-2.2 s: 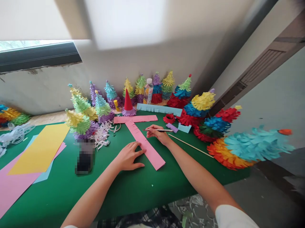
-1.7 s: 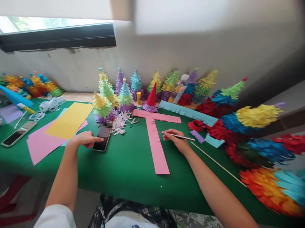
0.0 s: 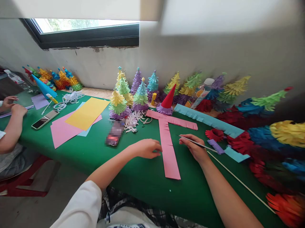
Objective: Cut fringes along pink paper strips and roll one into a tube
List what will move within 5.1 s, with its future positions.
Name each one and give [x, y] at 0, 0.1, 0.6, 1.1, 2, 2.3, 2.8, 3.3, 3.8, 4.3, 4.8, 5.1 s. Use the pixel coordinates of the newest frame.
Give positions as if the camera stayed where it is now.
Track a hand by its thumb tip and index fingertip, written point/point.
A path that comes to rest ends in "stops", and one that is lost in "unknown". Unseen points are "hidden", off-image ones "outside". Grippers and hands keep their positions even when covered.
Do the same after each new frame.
silver craft knife: [198, 144] [198, 142] [194, 142] [190, 142] [180, 142] [180, 142] [180, 143] [189, 144] [183, 144] [179, 145] [180, 145] [187, 146]
left hand: [159, 155]/[162, 155] [164, 150]/[167, 145] [164, 155]/[165, 143] [160, 156]/[163, 146] [157, 158]/[163, 147] [157, 157]/[163, 147] [157, 155]/[163, 148] [156, 155]/[161, 148] stops
right hand: [181, 139]/[180, 136] [183, 137]/[182, 135] [179, 139]/[180, 137] [175, 141]/[177, 139] [169, 144]/[171, 143] [169, 144]/[171, 144] [169, 144]/[170, 144] [177, 146]/[179, 146] [170, 144]/[173, 144] [168, 146]/[170, 145] [169, 146]/[170, 146] [174, 148]/[176, 147]

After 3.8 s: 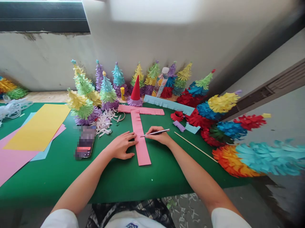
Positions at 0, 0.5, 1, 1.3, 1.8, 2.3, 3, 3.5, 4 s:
right hand: [145, 137]/[147, 136] [143, 138]/[145, 137] [144, 139]/[145, 138] [149, 139]/[150, 137] [151, 137]/[153, 134] [147, 138]/[148, 136] [144, 141]/[145, 139] [145, 141]/[147, 139] [151, 140]/[153, 138]

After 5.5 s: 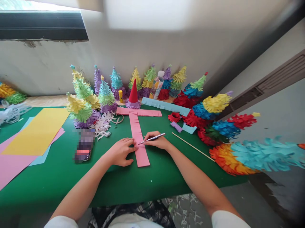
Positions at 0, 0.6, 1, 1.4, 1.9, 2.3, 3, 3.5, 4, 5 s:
silver craft knife: [152, 139] [154, 139] [161, 137] [157, 138] [157, 142] [152, 142] [157, 141] [160, 141] [158, 140] [153, 140]
right hand: [143, 144]/[144, 142] [146, 144]/[147, 143] [151, 142]/[153, 141] [148, 143]/[149, 142] [146, 145]/[148, 143] [144, 147]/[144, 145] [147, 146]/[148, 146] [150, 146]/[153, 145] [147, 146]/[150, 144] [144, 145]/[145, 143]

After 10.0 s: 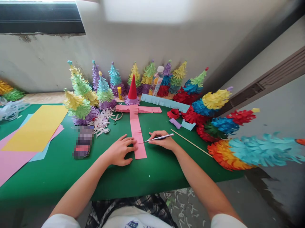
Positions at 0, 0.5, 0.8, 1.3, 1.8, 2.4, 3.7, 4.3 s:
silver craft knife: [159, 138] [155, 139] [158, 138] [153, 141] [153, 141] [153, 142] [159, 140] [157, 140]
right hand: [149, 142]/[151, 141] [146, 143]/[147, 142] [147, 142]/[148, 141] [144, 146]/[144, 144] [144, 146]/[144, 144] [143, 146]/[144, 145] [150, 145]/[151, 145] [147, 145]/[148, 144]

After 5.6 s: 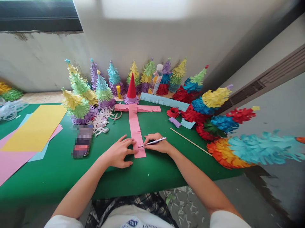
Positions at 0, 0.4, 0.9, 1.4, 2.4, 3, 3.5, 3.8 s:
silver craft knife: [152, 142] [158, 142] [158, 142] [157, 140] [155, 145] [161, 142] [155, 145] [160, 144]
right hand: [143, 147]/[143, 146] [148, 146]/[149, 146] [147, 146]/[148, 146] [146, 145]/[147, 144] [146, 149]/[147, 149] [150, 147]/[151, 146] [146, 149]/[147, 148] [148, 148]/[149, 147]

